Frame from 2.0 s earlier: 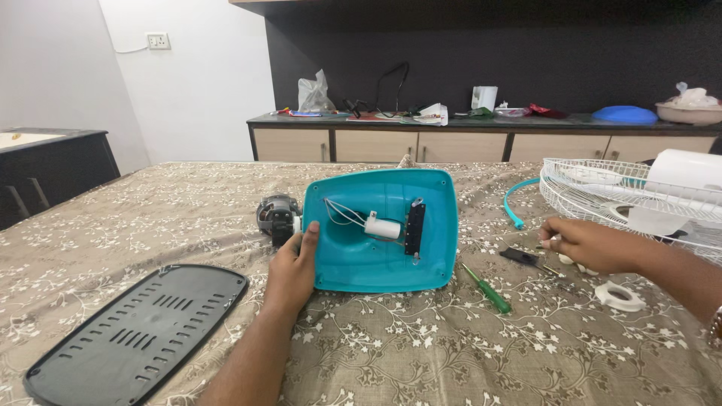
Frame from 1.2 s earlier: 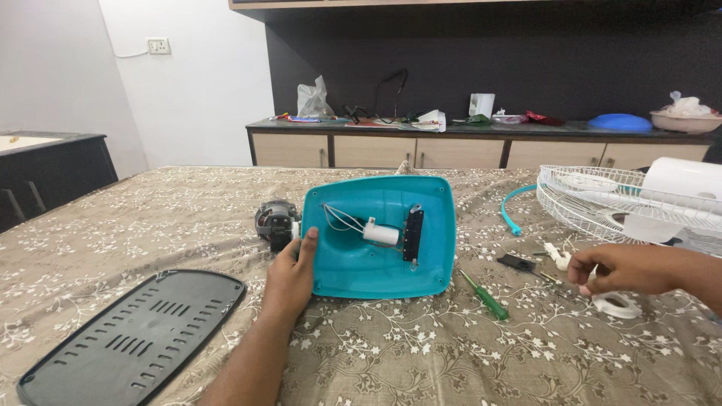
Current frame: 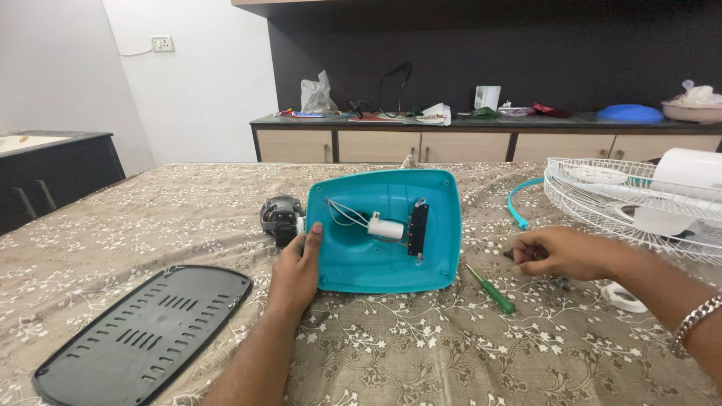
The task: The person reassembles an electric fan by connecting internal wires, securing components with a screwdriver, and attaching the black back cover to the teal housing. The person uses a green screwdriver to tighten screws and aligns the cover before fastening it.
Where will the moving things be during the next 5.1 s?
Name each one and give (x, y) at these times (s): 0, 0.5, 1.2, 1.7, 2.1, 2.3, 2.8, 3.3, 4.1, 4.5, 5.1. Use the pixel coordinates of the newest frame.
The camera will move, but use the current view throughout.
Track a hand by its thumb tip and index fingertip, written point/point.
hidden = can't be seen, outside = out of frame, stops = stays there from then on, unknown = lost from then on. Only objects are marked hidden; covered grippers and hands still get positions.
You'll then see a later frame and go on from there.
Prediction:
green screwdriver: (489, 289) (489, 289) (489, 289) (487, 289) (501, 228) (460, 192) (418, 217) (402, 228) (390, 221) stops
left hand: (319, 225)/(318, 245) (317, 225)/(318, 245) (318, 226)/(318, 247) (320, 227)/(290, 220) (372, 236)/(370, 198) (362, 251)/(374, 206) (381, 230)/(377, 214) (381, 229)/(378, 209) (376, 225)/(373, 209) (376, 241)/(376, 215) (376, 235)/(375, 211)
right hand: (517, 273)/(526, 269) (525, 259)/(529, 256) (525, 277)/(526, 273) (481, 298)/(505, 292) (498, 217)/(493, 234) (469, 201)/(458, 200) (410, 219)/(417, 212) (387, 236)/(397, 220) (386, 239)/(372, 208) (391, 241)/(372, 219) (396, 245)/(375, 219)

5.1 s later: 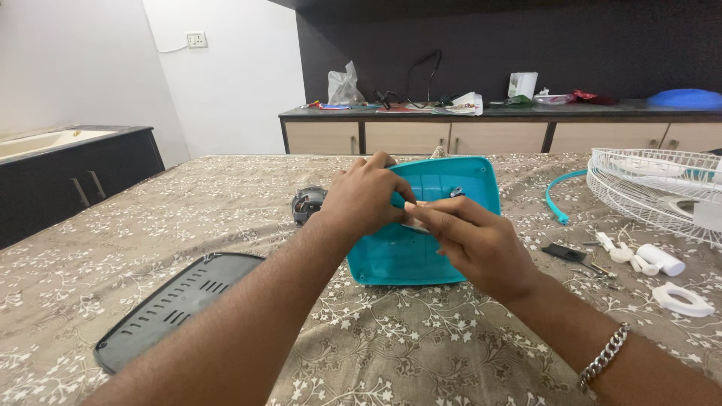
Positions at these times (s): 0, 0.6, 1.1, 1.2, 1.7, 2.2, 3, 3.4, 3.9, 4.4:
right hand: (431, 236)/(410, 210) (438, 234)/(417, 202) (427, 239)/(407, 221) (415, 245)/(405, 223) (423, 241)/(409, 222) (427, 241)/(406, 228) (420, 247)/(406, 219) (420, 234)/(402, 200) (414, 245)/(404, 222) (419, 243)/(402, 228)

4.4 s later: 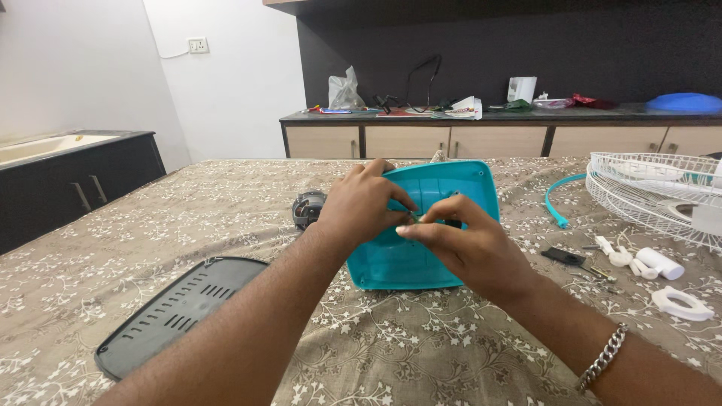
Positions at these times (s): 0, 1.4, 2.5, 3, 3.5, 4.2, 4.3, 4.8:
green screwdriver: (422, 220) (466, 315) stops
left hand: (406, 226)/(407, 211) (442, 238)/(446, 225) (379, 226)/(374, 240) (320, 207)/(338, 228) (258, 289)/(249, 283) (275, 299)/(262, 298) (273, 300)/(256, 305) (269, 279)/(258, 293)
right hand: (418, 247)/(401, 232) (460, 235)/(440, 246) (569, 271)/(572, 268) (569, 268)/(581, 270) (418, 289)/(424, 284) (340, 324)/(342, 320) (344, 321)/(346, 316) (349, 290)/(350, 293)

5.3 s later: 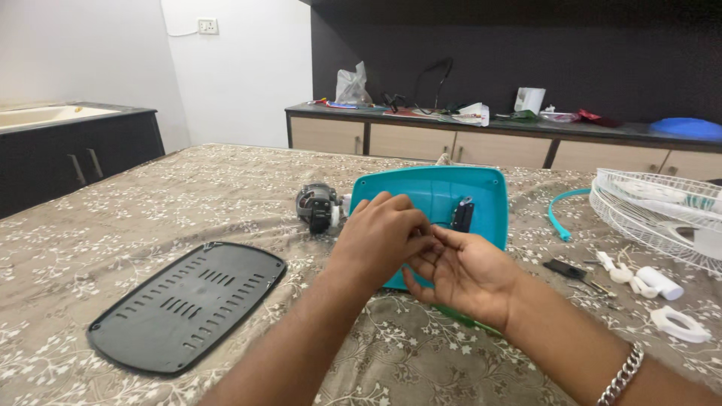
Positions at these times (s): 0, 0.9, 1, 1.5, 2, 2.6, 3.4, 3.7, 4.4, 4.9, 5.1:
green screwdriver: (468, 321) (468, 322) (462, 313) (455, 242) (493, 307) (478, 330) stops
small metal screw: hidden (515, 222) (515, 222) (483, 230) (474, 254) (454, 241) (427, 225) (423, 222) (418, 223) (416, 215) (421, 215)
left hand: (431, 243)/(423, 234) (469, 336)/(477, 326) (469, 331)/(470, 319) (473, 246)/(463, 241) (428, 251)/(418, 216) (400, 243)/(400, 223) (415, 252)/(415, 218) (414, 250)/(415, 221) (407, 250)/(411, 225) (405, 243)/(407, 215) (396, 240)/(408, 200)
right hand: (435, 226)/(415, 229) (535, 226)/(519, 227) (529, 232)/(512, 231) (496, 242)/(497, 260) (471, 280)/(501, 287) (478, 272)/(465, 268) (438, 231)/(430, 226) (435, 226)/(428, 223) (424, 225)/(423, 223) stops

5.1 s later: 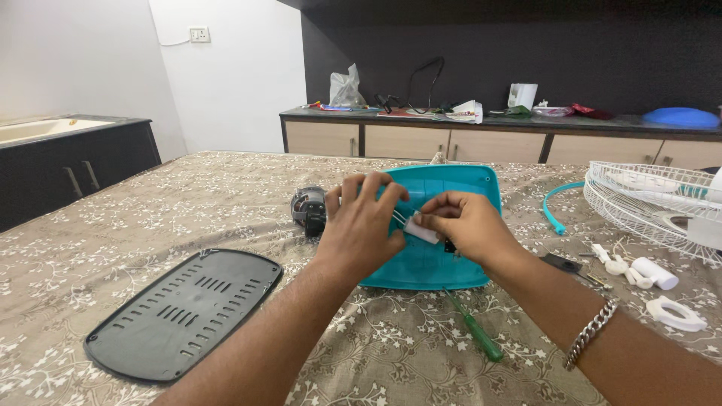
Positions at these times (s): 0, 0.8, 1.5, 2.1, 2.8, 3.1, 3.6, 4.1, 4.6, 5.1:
green screwdriver: (475, 327) (475, 327) (475, 327) (489, 308) (493, 190) (451, 210) (444, 225) (436, 222) (426, 219) (436, 221)
left hand: (392, 239)/(402, 199) (408, 221)/(413, 205) (414, 223)/(414, 210) (421, 223)/(419, 212) (416, 229)/(413, 214) stops
right hand: (417, 219)/(419, 217) (420, 213)/(443, 217) (446, 258)/(477, 254) (477, 312)/(482, 313) (496, 191)/(501, 177) (447, 218)/(458, 201) (437, 236)/(448, 216) (427, 233)/(436, 209) (424, 244)/(410, 220) (425, 246)/(417, 219)

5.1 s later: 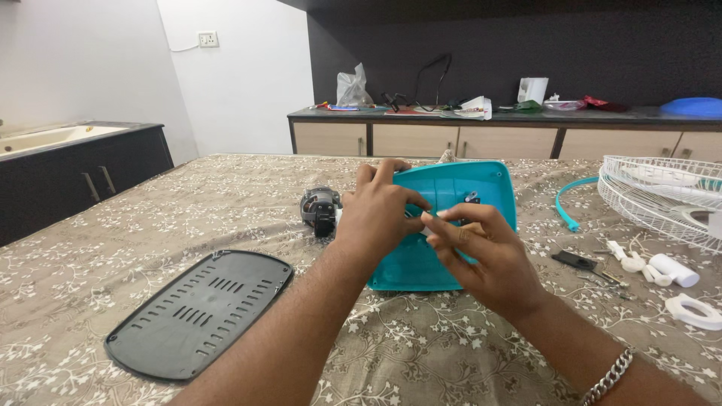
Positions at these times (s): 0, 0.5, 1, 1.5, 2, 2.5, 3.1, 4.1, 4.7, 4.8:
right hand: (434, 245)/(426, 218) (450, 238)/(433, 211) (444, 233)/(430, 208) (449, 234)/(436, 203) (455, 234)/(434, 216) (437, 237)/(423, 208) (439, 234)/(425, 216) (443, 231)/(436, 215) (450, 236)/(434, 209) (451, 233)/(437, 203)

